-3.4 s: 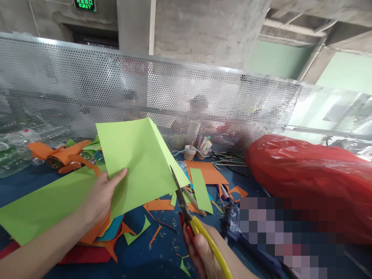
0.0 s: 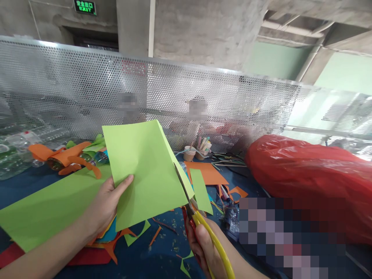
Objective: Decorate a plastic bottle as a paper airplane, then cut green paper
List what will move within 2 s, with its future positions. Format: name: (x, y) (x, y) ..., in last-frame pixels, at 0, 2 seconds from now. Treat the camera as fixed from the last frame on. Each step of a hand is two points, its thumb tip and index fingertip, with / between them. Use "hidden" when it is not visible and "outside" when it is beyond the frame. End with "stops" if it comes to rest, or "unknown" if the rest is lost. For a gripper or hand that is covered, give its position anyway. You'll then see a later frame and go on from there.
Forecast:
light green paper sheet: (145, 172) (153, 186)
left hand: (135, 174)/(134, 168) (143, 185)/(142, 178)

